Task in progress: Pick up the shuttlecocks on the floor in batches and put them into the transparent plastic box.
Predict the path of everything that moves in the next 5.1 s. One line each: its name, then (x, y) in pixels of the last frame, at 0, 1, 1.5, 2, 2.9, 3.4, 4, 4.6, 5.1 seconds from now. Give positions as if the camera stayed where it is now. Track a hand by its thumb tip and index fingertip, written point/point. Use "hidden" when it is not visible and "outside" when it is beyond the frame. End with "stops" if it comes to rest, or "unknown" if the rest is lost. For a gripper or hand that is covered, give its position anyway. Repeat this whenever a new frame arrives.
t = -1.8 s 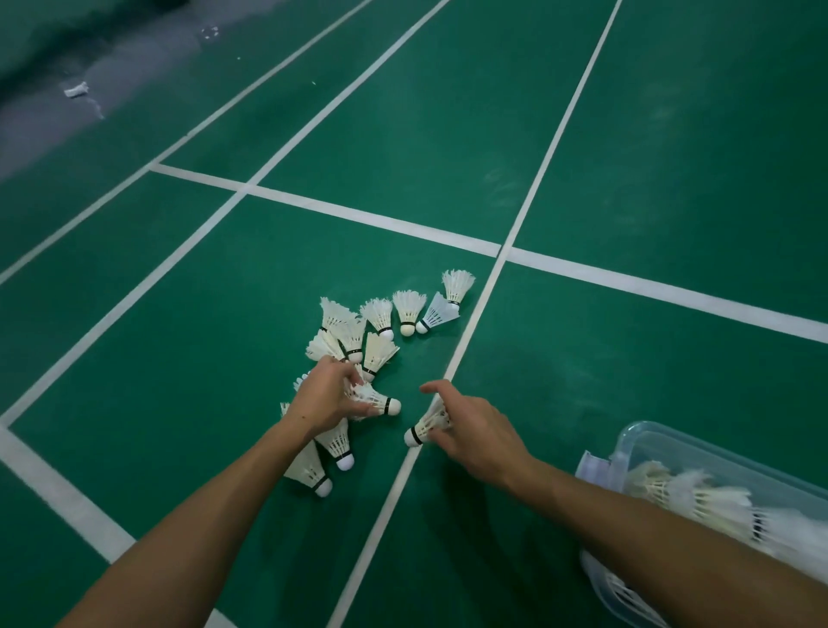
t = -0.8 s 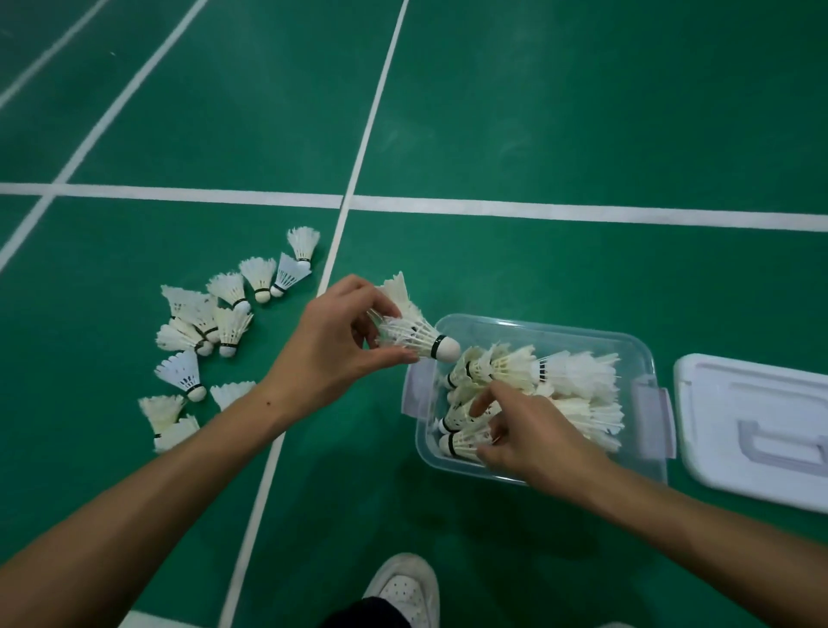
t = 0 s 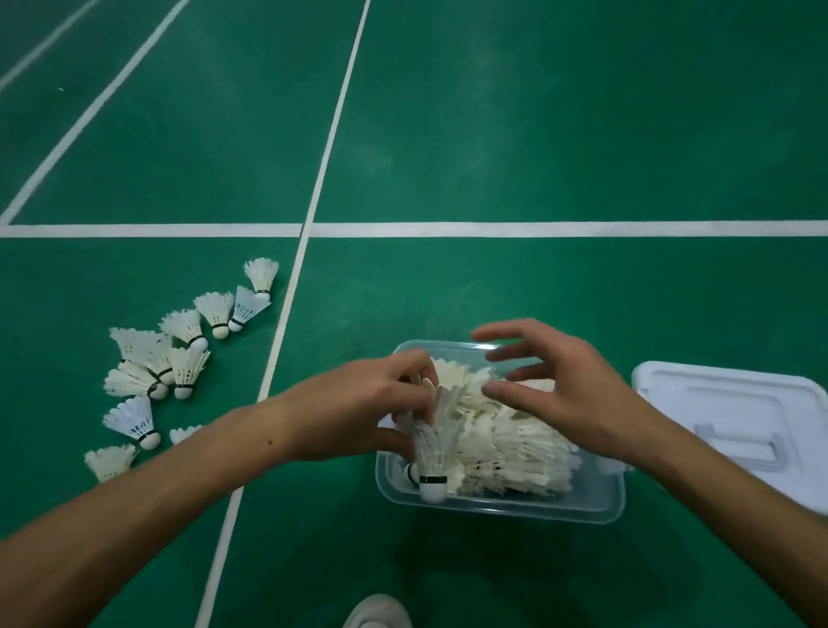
white feather shuttlecock: (433, 460) (476, 453) (443, 461) hidden hidden hidden hidden hidden hidden
white feather shuttlecock: (414, 417) (398, 412) (408, 400) (441, 414) (492, 467) (479, 461) hidden hidden hidden
white feather shuttlecock: (185, 435) (185, 435) (185, 435) (185, 435) (185, 435) (185, 435) (185, 435) (185, 435) (201, 462)
cream feather shuttlecock: (111, 462) (111, 462) (111, 462) (111, 462) (111, 462) (111, 462) (111, 462) (111, 462) (116, 479)
left hand: (422, 452)/(424, 424) (384, 424)/(371, 405) (396, 422)/(392, 412) (452, 442)/(443, 407) (453, 479)/(464, 426) (471, 480)/(476, 427) (297, 385)/(273, 334) (121, 489)/(90, 435) (137, 507)/(128, 476)
right hand: (483, 390)/(475, 339) (501, 474)/(502, 452) (462, 481)/(459, 476) (507, 443)/(499, 408) (502, 484)/(490, 427) (477, 496)/(474, 427) (353, 392)/(354, 335) (143, 464)/(144, 418) (190, 466)/(176, 416)

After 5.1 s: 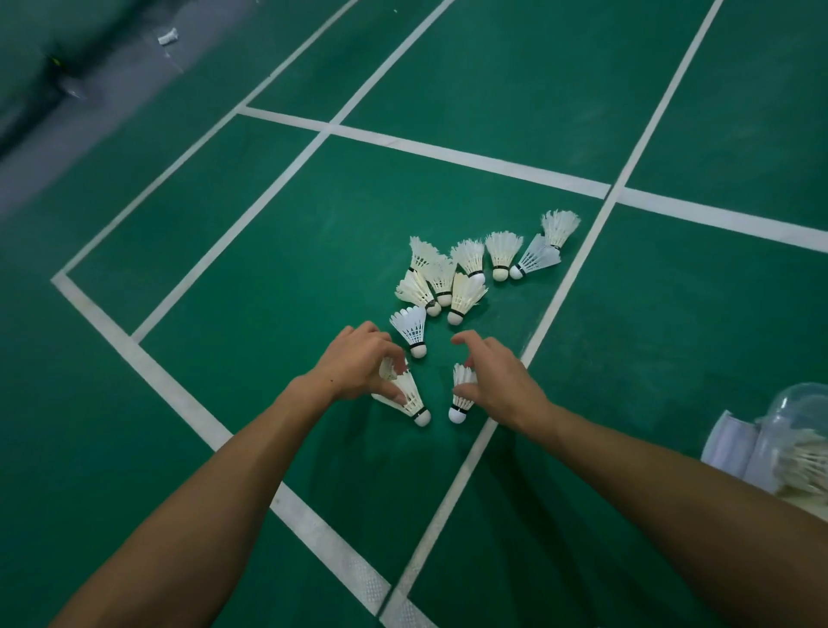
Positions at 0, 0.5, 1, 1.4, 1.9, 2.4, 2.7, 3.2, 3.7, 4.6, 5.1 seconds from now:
white feather shuttlecock: (463, 391) (532, 396) outside outside outside outside hidden hidden hidden hidden hidden
cream feather shuttlecock: (405, 396) (405, 397) (803, 397) outside outside outside outside outside outside hidden hidden
cream feather shuttlecock: (387, 369) (372, 398) hidden hidden hidden hidden hidden outside outside outside outside
left hand: (409, 404)/(401, 373) (403, 405)/(392, 378) (758, 416)/(732, 359) outside outside outside outside outside outside outside outside
right hand: (455, 390)/(456, 339) (535, 400)/(527, 349) outside outside outside outside outside outside outside outside outside

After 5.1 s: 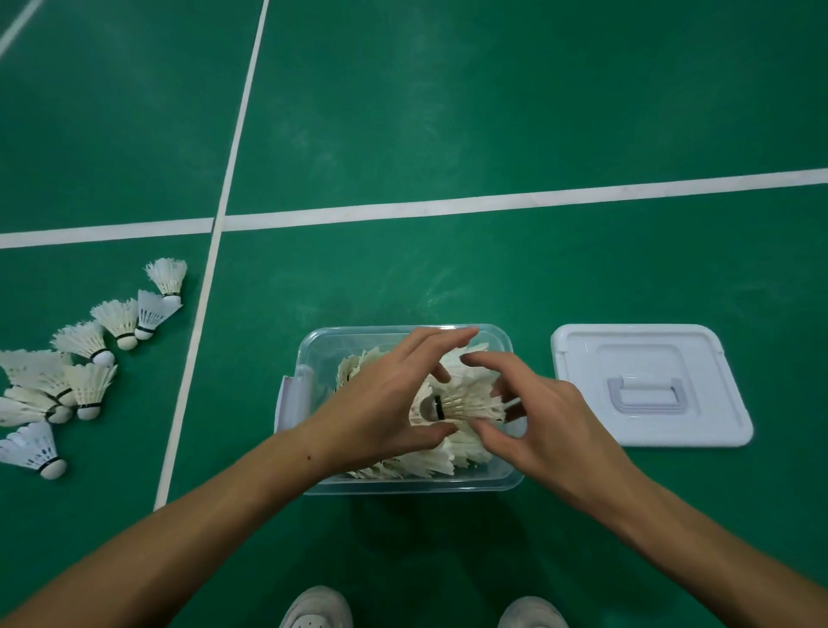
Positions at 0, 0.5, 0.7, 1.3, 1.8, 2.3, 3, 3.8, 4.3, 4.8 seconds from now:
cream feather shuttlecock: (463, 403) (480, 427) (482, 431) (446, 443) hidden hidden hidden hidden hidden hidden
cream feather shuttlecock: (89, 388) (89, 388) (89, 388) (89, 388) (89, 388) (79, 388) (67, 388) (256, 324) (347, 419) (336, 424)
cream feather shuttlecock: (32, 407) (32, 407) (32, 407) (32, 407) (32, 407) (32, 407) (32, 407) (142, 344) (251, 342) (281, 373)
bluish-white shuttlecock: (32, 448) (32, 448) (32, 448) (32, 448) (32, 448) (32, 448) (31, 458) (113, 415) (218, 416) (240, 442)
left hand: (453, 426)/(472, 331) (457, 468)/(456, 406) (452, 463)/(455, 409) (456, 474)/(450, 399) (399, 402)/(379, 349) (101, 351)/(73, 318) (34, 426)/outside (115, 372)/(83, 314) (234, 374)/(207, 309) (266, 404)/(245, 342)
right hand: (470, 425)/(465, 357) (485, 447)/(470, 380) (490, 447)/(474, 379) (459, 470)/(441, 375) (458, 405)/(456, 338) (199, 343)/(197, 283) (63, 406)/(49, 359) (262, 337)/(244, 292) (352, 430)/(343, 379) (325, 429)/(323, 371)

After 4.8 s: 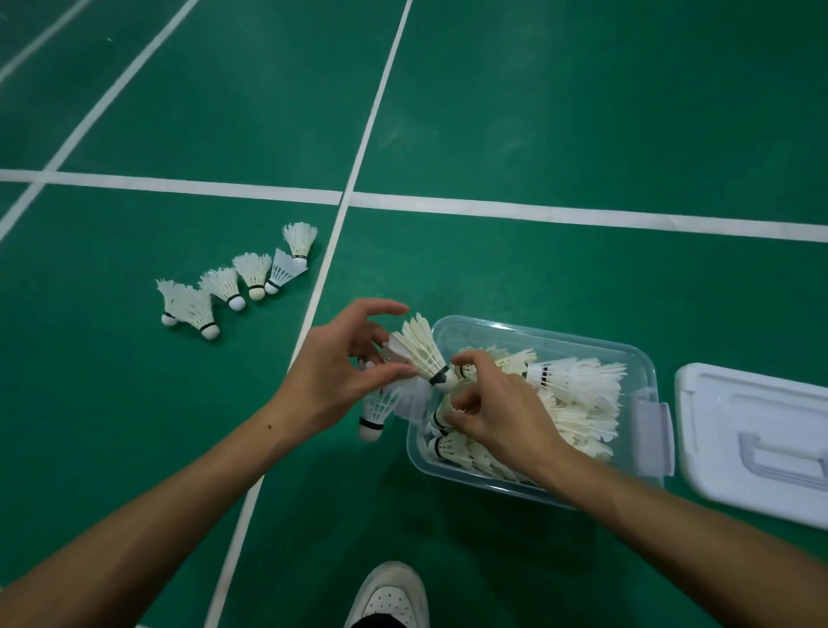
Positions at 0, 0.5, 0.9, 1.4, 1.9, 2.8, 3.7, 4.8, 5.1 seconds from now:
cream feather shuttlecock: (423, 351) (458, 367) (481, 383) (466, 401) (475, 405) hidden hidden hidden hidden
bluish-white shuttlecock: (379, 408) (376, 389) (404, 389) (392, 399) (428, 404) (525, 386) (491, 405) hidden hidden
left hand: (413, 377)/(403, 315) (441, 357)/(452, 355) (474, 361)/(498, 334) (454, 355)/(470, 327) (481, 350)/(494, 317) (477, 425)/(478, 360) (491, 435)/(492, 364) (193, 325)/(162, 289) (195, 324)/(186, 281)
right hand: (445, 414)/(451, 357) (498, 385)/(504, 321) (505, 396)/(506, 384) (482, 418)/(481, 404) (490, 424)/(486, 390) (541, 403)/(546, 398) (498, 422)/(510, 424) (229, 300)/(240, 275) (204, 295)/(210, 269)

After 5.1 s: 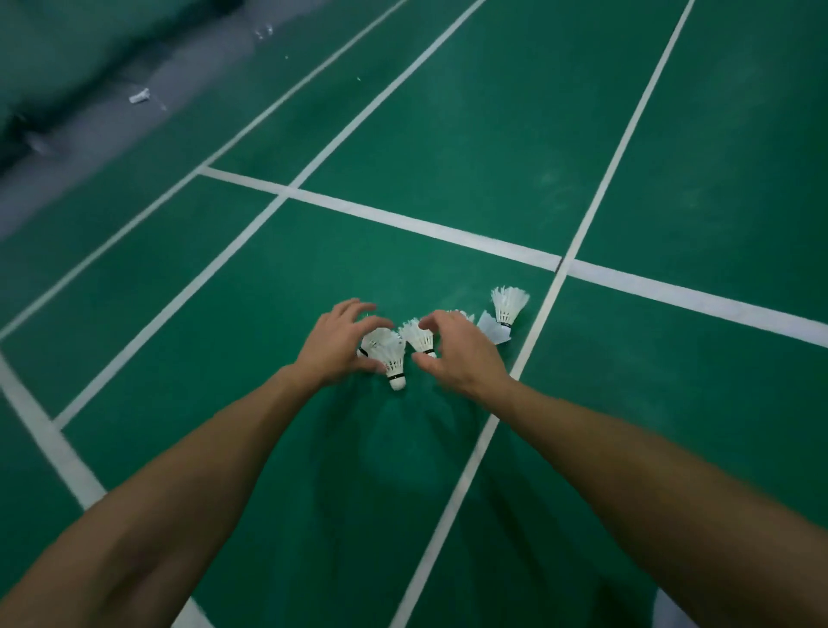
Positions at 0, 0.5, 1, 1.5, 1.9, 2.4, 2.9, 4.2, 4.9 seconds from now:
white feather shuttlecock: (418, 337) (430, 356) (653, 428) outside outside outside outside outside hidden
white feather shuttlecock: (388, 356) (400, 367) (590, 423) outside outside outside outside outside outside
white feather shuttlecock: (364, 344) (371, 362) (518, 403) outside (755, 625) outside outside outside outside
left hand: (388, 373)/(390, 324) (395, 382)/(383, 368) (580, 455)/(572, 401) outside outside outside outside outside outside
right hand: (413, 354)/(423, 324) (435, 364)/(431, 332) (650, 461)/(655, 385) outside outside outside outside outside outside

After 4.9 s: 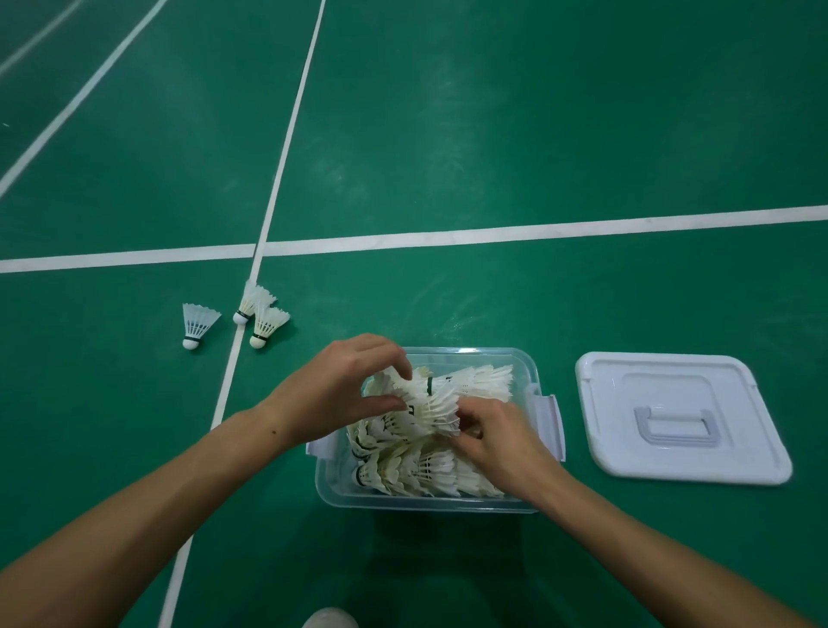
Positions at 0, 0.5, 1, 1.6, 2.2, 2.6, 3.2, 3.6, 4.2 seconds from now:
white feather shuttlecock: (388, 385) (435, 352) (511, 372) (455, 417) hidden hidden hidden hidden hidden
cream feather shuttlecock: (268, 325) (268, 325) (268, 325) (268, 325) (268, 325) (268, 325) (261, 324) (267, 329) (350, 289)
bluish-white shuttlecock: (198, 324) (198, 324) (198, 324) (198, 324) (198, 324) (198, 324) (198, 326) (229, 339) (296, 318)
white feather shuttlecock: (252, 302) (252, 302) (252, 302) (252, 302) (252, 302) (252, 302) (252, 302) (254, 303) (322, 253)
left hand: (406, 404)/(406, 377) (445, 377)/(469, 300) (466, 409)/(467, 328) (445, 435)/(444, 397) (422, 404)/(408, 330) (260, 316)/(244, 270) (218, 323)/(218, 281) (246, 320)/(258, 282) (317, 283)/(312, 275)
right hand: (435, 431)/(439, 425) (487, 394)/(486, 353) (537, 393)/(538, 385) (468, 434)/(474, 425) (462, 400)/(463, 365) (297, 303)/(300, 272) (252, 326)/(260, 287) (254, 327)/(262, 295) (343, 300)/(335, 246)

